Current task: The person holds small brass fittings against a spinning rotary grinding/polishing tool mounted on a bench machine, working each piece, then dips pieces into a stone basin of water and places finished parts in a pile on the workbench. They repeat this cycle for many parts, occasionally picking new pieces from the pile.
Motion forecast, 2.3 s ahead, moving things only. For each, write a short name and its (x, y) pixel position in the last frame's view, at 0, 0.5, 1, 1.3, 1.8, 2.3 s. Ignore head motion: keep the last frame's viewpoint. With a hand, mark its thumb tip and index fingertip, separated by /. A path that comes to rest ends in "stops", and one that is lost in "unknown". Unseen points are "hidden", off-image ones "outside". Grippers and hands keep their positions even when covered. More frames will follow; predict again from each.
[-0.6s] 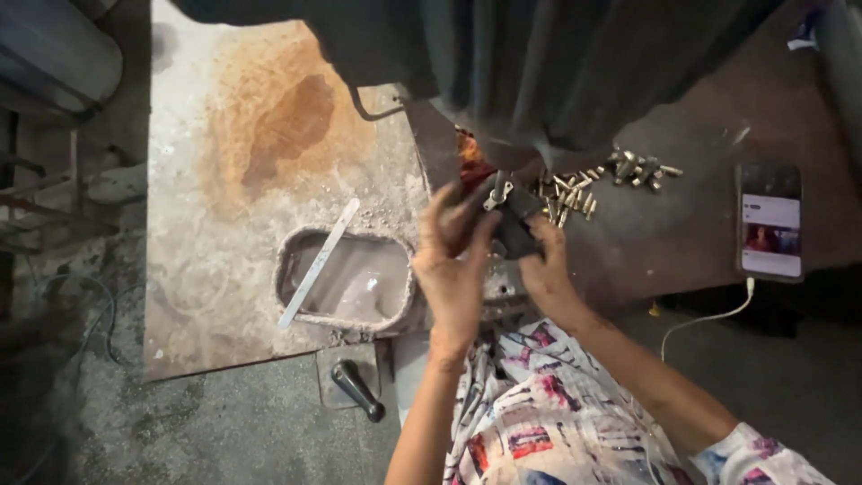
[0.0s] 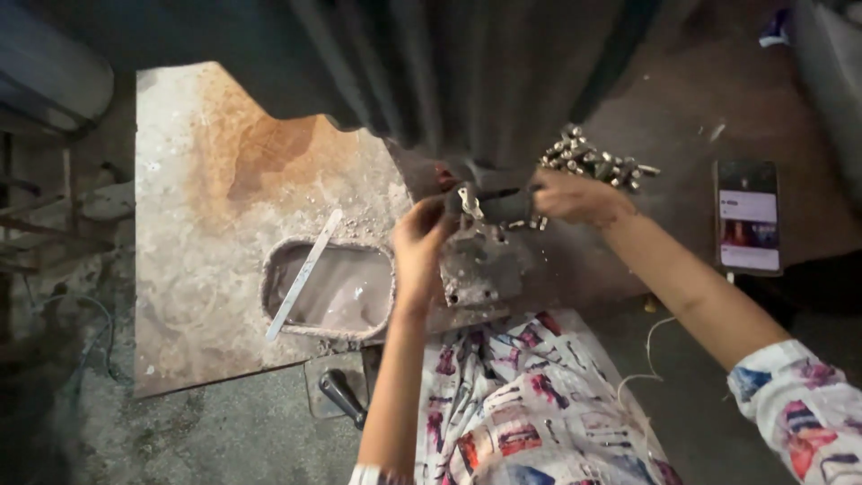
black machine handle with metal link: (498, 205) (496, 191) (501, 203) (506, 219) (504, 230) (513, 223)
small brass fitting: hidden hidden hidden (351, 292) (380, 317) (457, 298)
left hand: (458, 221)/(458, 206) (498, 295)/(508, 265) (549, 291)/(549, 281) (353, 317)/(359, 298) (376, 315)/(380, 305) (452, 318)/(451, 305)
right hand: (514, 206)/(491, 198) (500, 201)/(482, 188) (520, 222)/(498, 190) (512, 245)/(517, 230) (501, 241)/(486, 223) (526, 256)/(525, 221)

